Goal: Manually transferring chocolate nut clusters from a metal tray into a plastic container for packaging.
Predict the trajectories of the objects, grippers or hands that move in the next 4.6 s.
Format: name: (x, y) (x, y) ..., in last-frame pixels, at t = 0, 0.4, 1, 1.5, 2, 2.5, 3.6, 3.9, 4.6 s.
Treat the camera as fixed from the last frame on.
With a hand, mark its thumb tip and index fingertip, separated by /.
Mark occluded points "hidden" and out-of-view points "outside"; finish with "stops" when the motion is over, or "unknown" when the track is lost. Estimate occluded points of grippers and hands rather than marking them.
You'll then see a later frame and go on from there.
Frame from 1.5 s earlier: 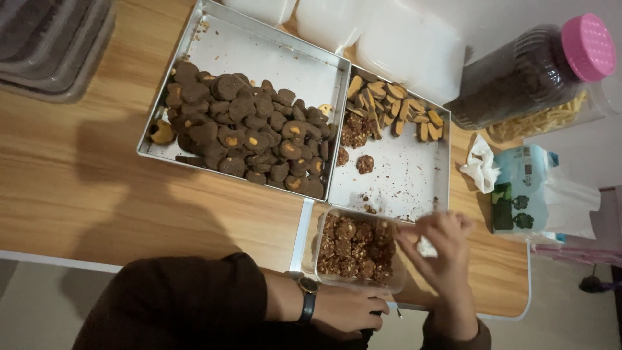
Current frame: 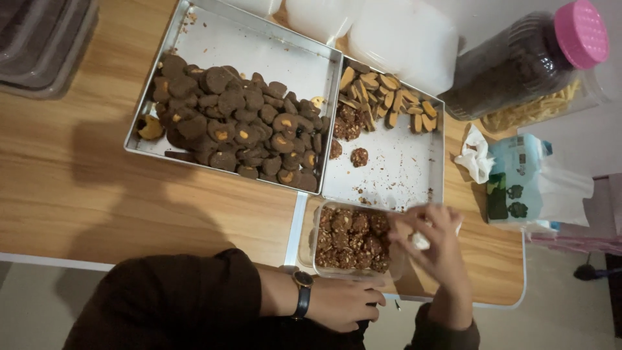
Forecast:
chocolate nut cluster: (359, 157) (359, 157) (359, 157) (363, 166) (364, 164) (393, 255) (383, 261) (384, 258) (381, 263)
left hand: (356, 322)/(371, 319) (359, 328)/(372, 319) (378, 322)/(387, 321) (374, 324)/(385, 321) (369, 325)/(381, 319) (369, 324)/(381, 319) (371, 324)/(383, 319) (372, 324)/(381, 320) (362, 327)/(377, 321)
right hand: (390, 240)/(392, 218) (380, 173)/(380, 158) (374, 174)/(373, 148) (370, 177)/(374, 162) (370, 174)/(374, 158) (399, 268)/(391, 258) (387, 260)/(383, 262) (389, 265)/(379, 259) (358, 181)/(350, 152)

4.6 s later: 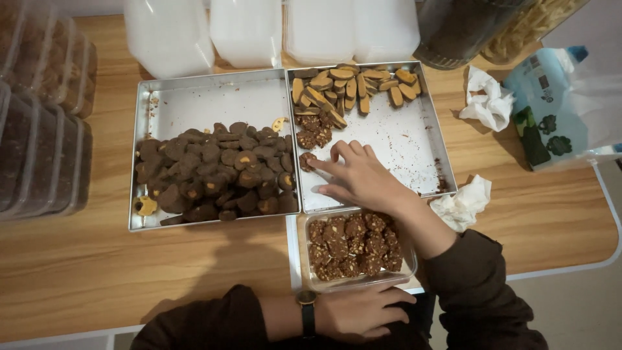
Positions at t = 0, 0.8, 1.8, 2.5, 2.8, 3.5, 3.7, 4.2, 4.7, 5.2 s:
chocolate nut cluster: (307, 161) (336, 169) (348, 249) (349, 250) (353, 253) stops
chocolate nut cluster: (322, 137) (322, 137) (322, 137) (322, 137) (322, 137) (322, 137) (322, 137) (336, 153) (327, 206) (329, 241)
right hand: (318, 191)/(310, 162) (338, 182)/(338, 166) (362, 255)/(344, 246) (355, 255)/(346, 251) (354, 254)/(349, 251) (366, 157)/(358, 144) (338, 167)/(327, 143) (335, 169)/(336, 139) (331, 223)/(313, 194) (344, 274)/(332, 267)

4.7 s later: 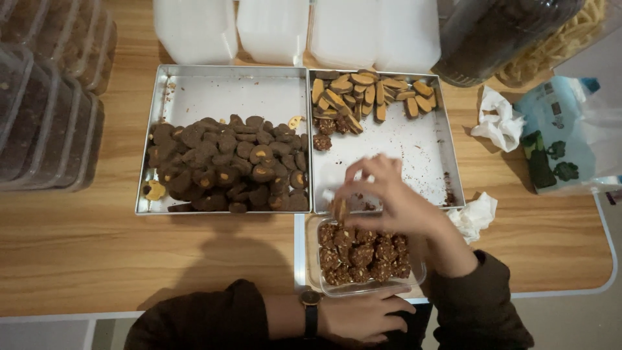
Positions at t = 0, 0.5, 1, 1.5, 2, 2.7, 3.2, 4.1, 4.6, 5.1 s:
chocolate nut cluster: (340, 208) (340, 243) (346, 252) (348, 253) (350, 255) (344, 256) stops
chocolate nut cluster: (322, 142) (322, 142) (322, 142) (322, 142) (322, 142) (322, 142) (331, 177) (341, 235) stops
right hand: (346, 225)/(331, 195) (355, 278)/(343, 270) (357, 276)/(356, 272) (358, 282)/(357, 277) (358, 286)/(355, 279) (337, 163)/(333, 144) (342, 182)/(342, 177) (353, 247)/(338, 232) (353, 245)/(333, 225) (341, 275)/(327, 245)

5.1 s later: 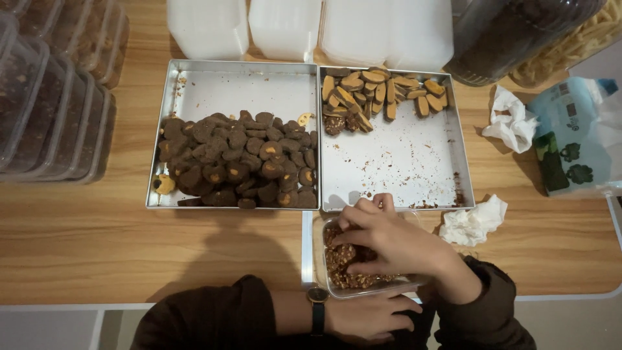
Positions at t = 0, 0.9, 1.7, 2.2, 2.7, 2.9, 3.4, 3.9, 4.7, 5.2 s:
chocolate nut cluster: (352, 122) (352, 122) (350, 121) (346, 231) (349, 234) (350, 238) (354, 233) stops
chocolate nut cluster: (333, 124) (333, 124) (333, 124) (333, 124) (333, 124) (333, 124) (333, 124) (336, 125) (344, 167) (349, 263)
right hand: (350, 274)/(336, 244) (354, 266)/(354, 255) (344, 131)/(358, 123) (352, 230)/(345, 227) (342, 246)/(338, 233) (341, 254)/(334, 241) (339, 232)/(327, 203) (335, 135)/(344, 132) (341, 176)/(348, 167) (339, 283)/(350, 285)

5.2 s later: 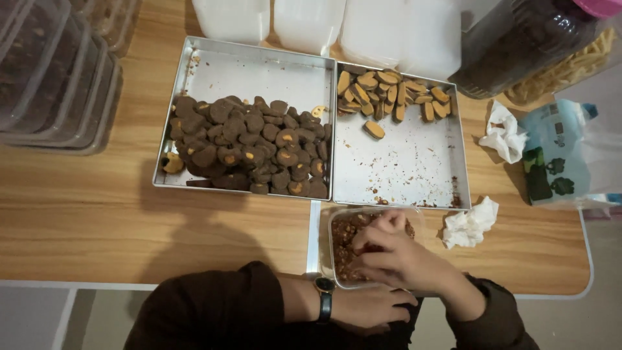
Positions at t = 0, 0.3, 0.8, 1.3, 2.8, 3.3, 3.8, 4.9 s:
clear plastic container of nut clusters: (376, 248) (376, 248) (376, 248) (376, 248) (376, 248) (388, 251) (383, 254) (385, 261)
chocolate nut cluster: (358, 253) (362, 264) (361, 263) (367, 269) (367, 269) hidden hidden hidden
chocolate nut cluster: hidden hidden hidden hidden (479, 241) (449, 273) (434, 280) (420, 248)
oblong orange and brown biscuit: (349, 109) (349, 109) (349, 109) (348, 110) (345, 131) stops
left hand: (388, 327)/(405, 319) (388, 325)/(406, 322) (388, 322)/(404, 319) (400, 318)/(394, 317) (393, 331)/(411, 326) (416, 233)/(429, 220) (413, 239)/(417, 219) (424, 239)/(417, 224)
right hand: (358, 268)/(367, 271) (360, 287)/(360, 261) (355, 278)/(337, 251) (355, 124)/(345, 117) (475, 255)/(490, 230) (448, 289)/(460, 268) (435, 293)/(453, 273) (423, 263)/(432, 237)

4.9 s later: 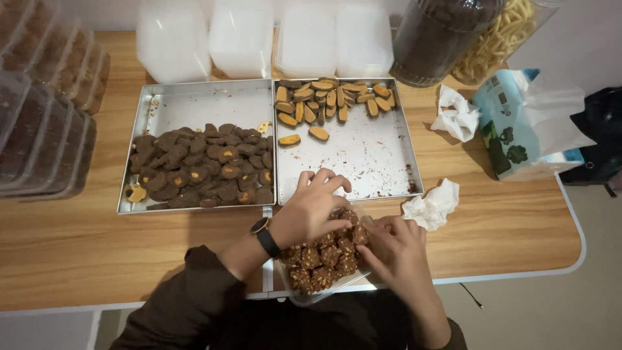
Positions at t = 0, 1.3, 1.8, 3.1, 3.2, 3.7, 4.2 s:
clear plastic container of nut clusters: (325, 253) (324, 255) (322, 262) (329, 265) (331, 273) (316, 273) (316, 273)
crumpled white tissue: (431, 205) (424, 206) (428, 211) (419, 211) (421, 214) (380, 278) (386, 271)
left hand: (353, 225)/(351, 213) (345, 231)/(343, 217) (337, 224)/(351, 214) (339, 239)/(352, 228) (343, 242)/(353, 227) (370, 346)/(382, 332) (348, 336)/(365, 315)
right hand: (358, 249)/(363, 222) (407, 223)/(419, 203) (416, 221)/(426, 224) (410, 230)/(412, 222) (415, 233)/(422, 220) (382, 323)/(383, 318) (394, 299)/(395, 297)

